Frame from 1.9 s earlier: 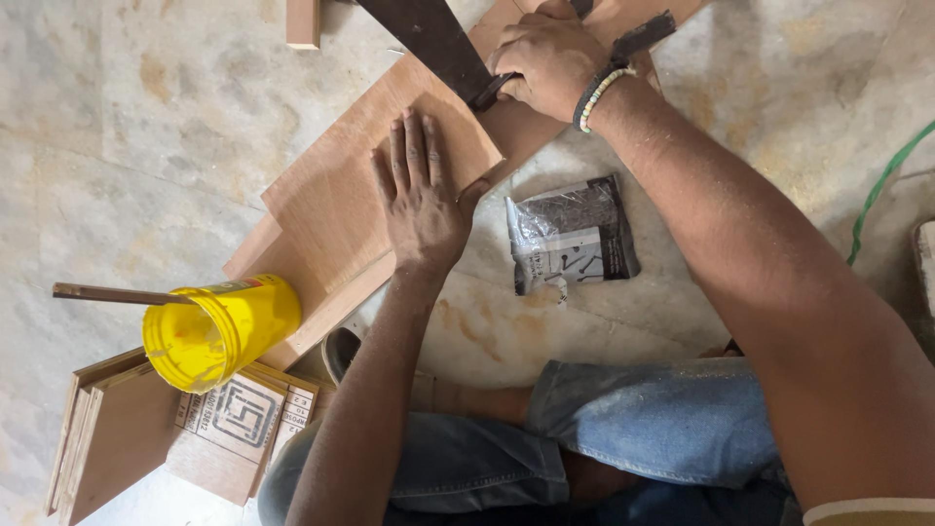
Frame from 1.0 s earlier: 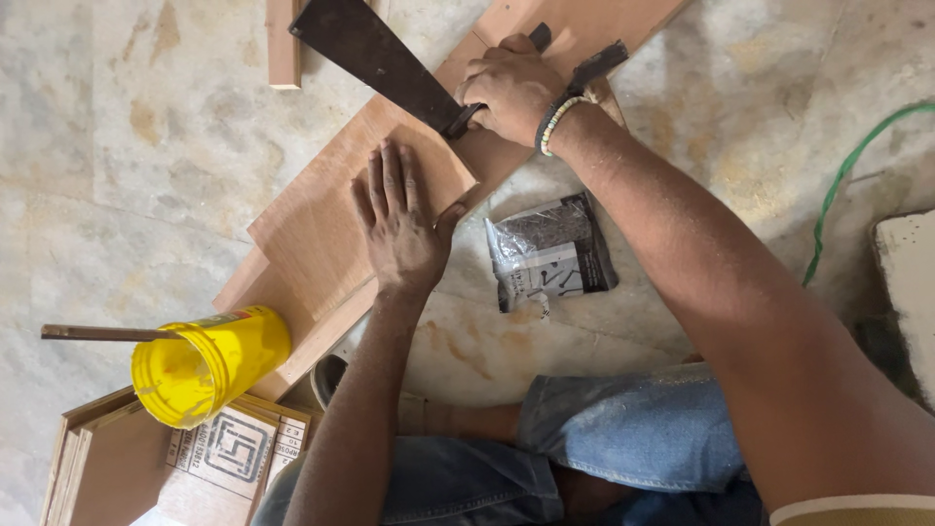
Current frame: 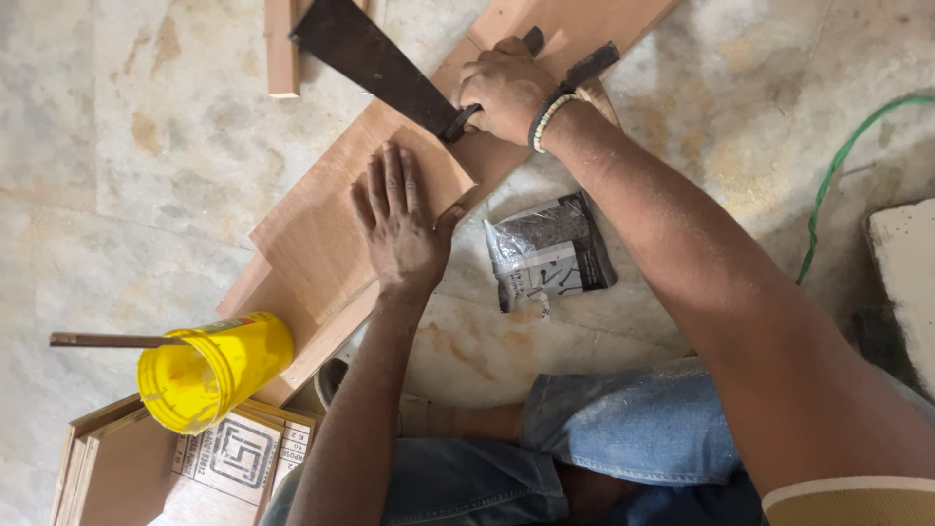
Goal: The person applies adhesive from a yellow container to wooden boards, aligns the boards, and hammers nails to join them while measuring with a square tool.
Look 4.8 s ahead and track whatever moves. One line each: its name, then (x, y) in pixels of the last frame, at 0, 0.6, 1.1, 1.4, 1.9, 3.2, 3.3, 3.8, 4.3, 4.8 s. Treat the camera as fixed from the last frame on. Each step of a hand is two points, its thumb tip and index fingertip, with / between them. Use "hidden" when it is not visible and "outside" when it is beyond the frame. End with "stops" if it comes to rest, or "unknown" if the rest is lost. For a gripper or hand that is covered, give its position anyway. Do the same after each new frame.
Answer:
dark metal try square: (421, 99) (606, 26) (776, 76) (735, 110) (747, 76) stops
wooden-handled hammer: (599, 102) (599, 102) (599, 102) (599, 102) (599, 102) hidden hidden (623, 185) (492, 265) (474, 272)
left hand: (461, 209)/(401, 152) (379, 212)/(316, 175) (342, 274)/(319, 258) (314, 276)/(306, 273) (376, 290)/(364, 274) (370, 291)/(371, 273) (386, 285)/(389, 270) (353, 285)/(357, 274) (414, 197)/(416, 189) (426, 190)/(429, 184)
right hand: (470, 129)/(466, 113) (593, 79)/(603, 51) (717, 156)/(755, 127) (717, 150)/(762, 143) (593, 230)/(617, 209) (188, 308)/(187, 267) (295, 254)/(304, 210) (610, 184)/(622, 199) (542, 291)/(536, 287) (532, 320)/(533, 305)

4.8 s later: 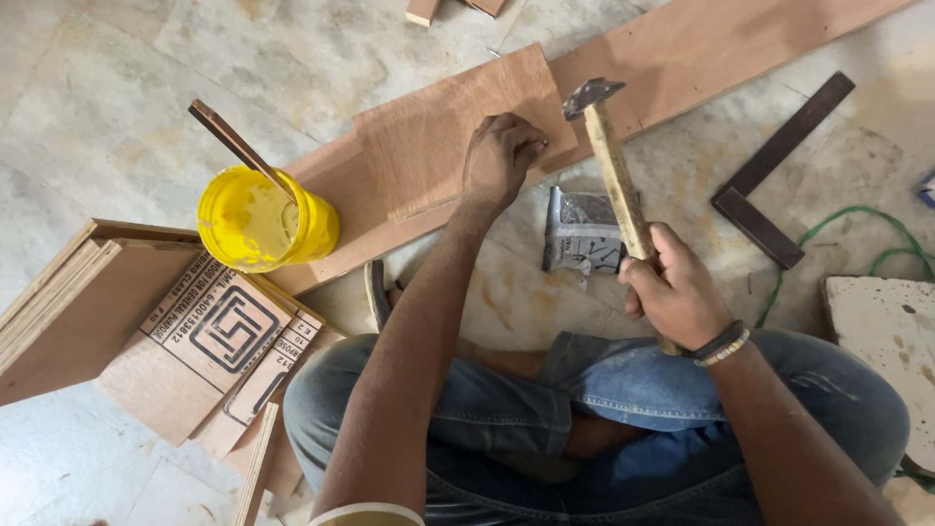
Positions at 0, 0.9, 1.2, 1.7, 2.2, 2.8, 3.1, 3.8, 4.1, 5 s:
wooden-handled hammer: (622, 197) (644, 198) (675, 191) (668, 185) (644, 196) (646, 185) (640, 194) (610, 202) (585, 220) (584, 227)
left hand: (537, 145)/(539, 142) (540, 152)/(539, 137) (536, 173)/(504, 102) (530, 170)/(501, 103) (541, 165)/(505, 101) (552, 159)/(504, 104) (546, 163)/(504, 101) (563, 162)/(521, 82) (565, 160)/(520, 84) (554, 157)/(517, 75)
right hand: (627, 264)/(626, 255) (638, 253)/(629, 237) (660, 246)/(644, 226) (655, 249)/(635, 228) (638, 253)/(622, 237) (638, 250)/(621, 230) (631, 253)/(621, 242) (618, 256)/(620, 236) (599, 251)/(600, 233) (610, 246)/(629, 230)

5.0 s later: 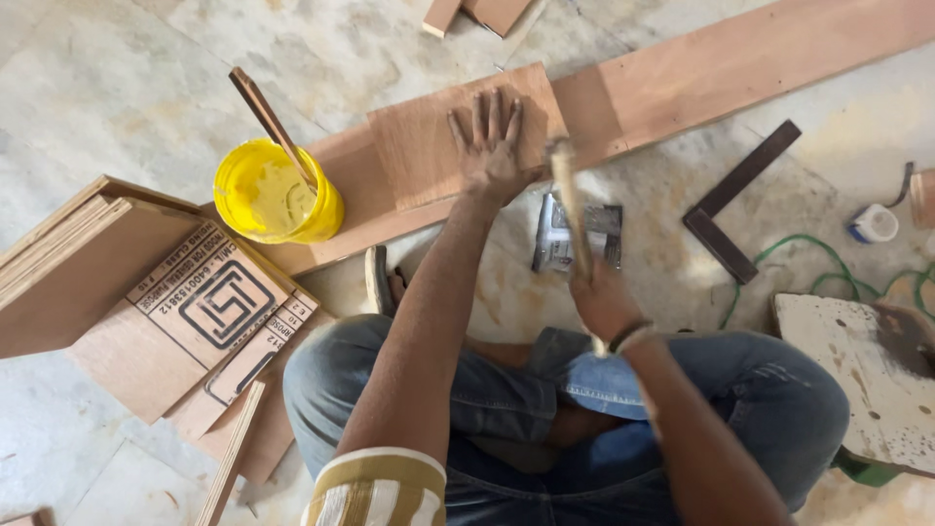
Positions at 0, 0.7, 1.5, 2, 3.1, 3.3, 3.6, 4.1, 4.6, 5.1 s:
dark metal try square: (733, 184) (733, 184) (733, 184) (733, 184) (739, 189) (742, 187) (752, 190) (727, 196) (735, 190) (706, 162)
wooden-handled hammer: (574, 231) (870, 152) (730, 91) (687, 138) (656, 259) stops
left hand: (544, 179)/(516, 104) (542, 181)/(511, 106) (538, 210)/(502, 105) (536, 210)/(496, 111) (423, 224)/(383, 158) (425, 226)/(391, 165) (430, 231)/(396, 169) (432, 226)/(407, 164) (456, 227)/(427, 166) (461, 228)/(436, 168)
right hand: (595, 251)/(612, 239) (713, 236)/(718, 216) (673, 215)/(671, 216) (647, 230)/(650, 230) (698, 235)/(742, 240) (698, 229)/(739, 242) (697, 219)/(737, 232) (674, 236)/(725, 240) (685, 222)/(727, 234) (739, 124)/(734, 132)

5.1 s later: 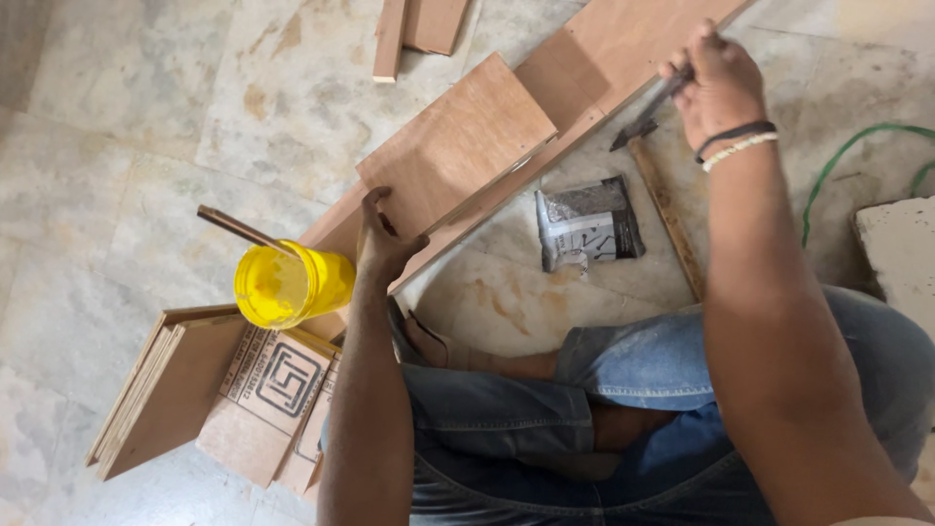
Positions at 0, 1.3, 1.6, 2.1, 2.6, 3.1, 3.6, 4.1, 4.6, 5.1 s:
dark metal try square: (669, 91) (535, 20) (529, 24) (529, 25) (529, 21) (528, 23) (528, 24) (513, 23) (614, 37) (747, 95)
left hand: (428, 242)/(388, 192) (442, 237)/(400, 187) (440, 238)/(398, 190) (437, 240)/(397, 190) (434, 239)/(393, 188) (435, 238)/(394, 188) (437, 240)/(396, 192) (430, 236)/(388, 189) (421, 231)/(382, 181) (417, 222)/(380, 174)
right hand: (687, 37)/(690, 46) (540, 78)/(538, 58) (532, 80)/(523, 54) (533, 86)/(523, 59) (531, 83)/(522, 59) (531, 83)/(523, 59) (532, 79)/(520, 56) (521, 81)/(512, 57) (585, 68)/(595, 46) (715, 148)/(741, 131)

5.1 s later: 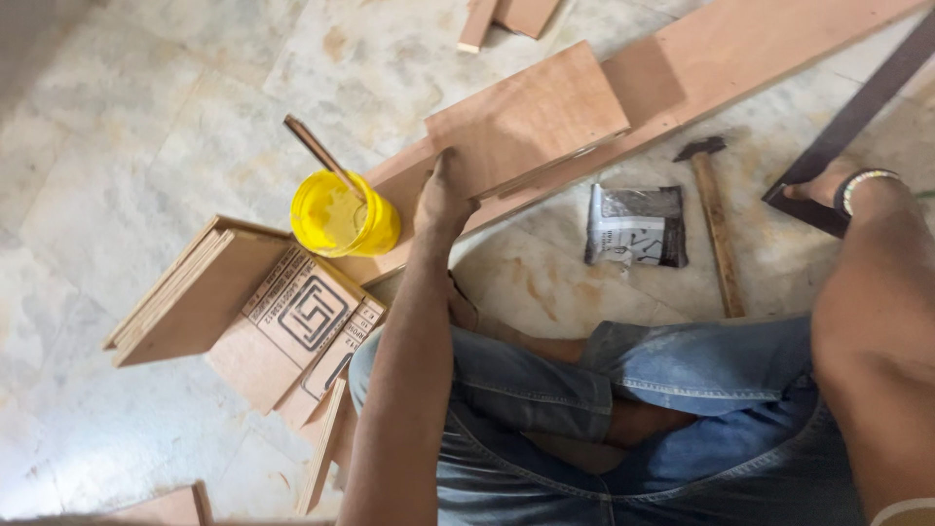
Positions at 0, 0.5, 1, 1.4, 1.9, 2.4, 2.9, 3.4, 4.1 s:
dark metal try square: (840, 134) (816, 124) (782, 142) stops
wooden-handled hammer: (717, 226) (717, 226) (717, 226) (717, 226) (717, 226) (717, 226) (721, 190) (660, 152) (520, 219)
small metal nail: hidden hidden hidden hidden (601, 191) (592, 182) (488, 162) (498, 168) hidden
left hand: (476, 202)/(450, 147) (476, 202)/(452, 151) (486, 200)/(448, 151) (470, 152)/(440, 153) (546, 177)/(538, 152) (580, 192)/(582, 181) (481, 165)/(484, 158) (489, 171)/(492, 165) (491, 174)/(494, 167)
right hand: (785, 184)/(813, 172) (790, 192)/(815, 186) (651, 200)/(656, 196) (612, 246)/(614, 248) (613, 194)/(608, 192) (597, 187)/(589, 191) (718, 205)/(755, 196) (655, 180)/(652, 162) (543, 241)/(549, 206)

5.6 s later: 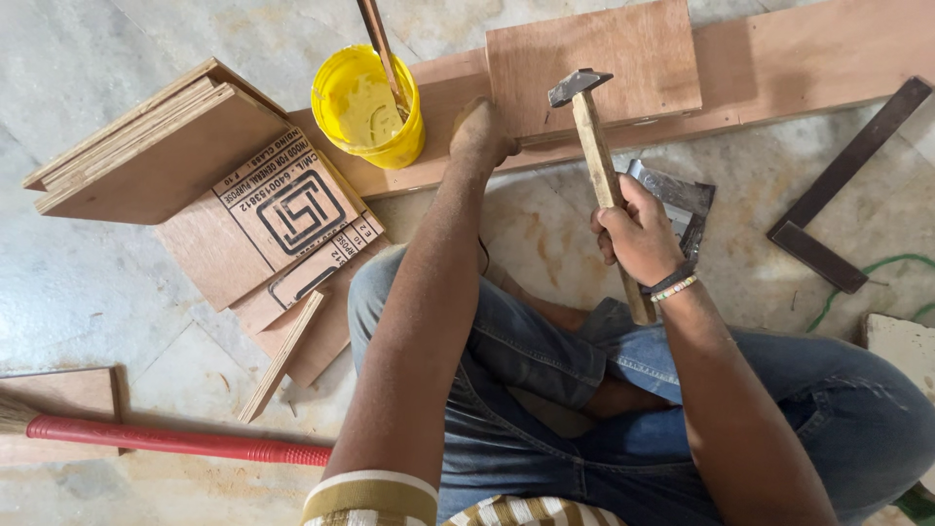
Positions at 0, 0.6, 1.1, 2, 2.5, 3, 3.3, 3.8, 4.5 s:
wooden-handled hammer: (602, 175) (609, 181) (613, 185) (609, 170) (685, 75) (740, 58) (616, 152) (643, 147) (593, 177)
left hand: (518, 148)/(499, 134) (517, 148)/(502, 138) (516, 116)/(512, 132) (518, 119)/(512, 138) (522, 122)/(502, 147) (522, 123)/(496, 153) (520, 115)/(490, 129) (524, 112)/(481, 95) (518, 136)/(482, 97)
right hand: (604, 210)/(597, 201) (609, 212)/(595, 197) (609, 212)/(596, 198) (605, 211)/(604, 180) (667, 167)/(675, 151) (678, 176)/(702, 149) (606, 189)/(623, 170) (621, 201)/(623, 181) (592, 217)/(599, 198)

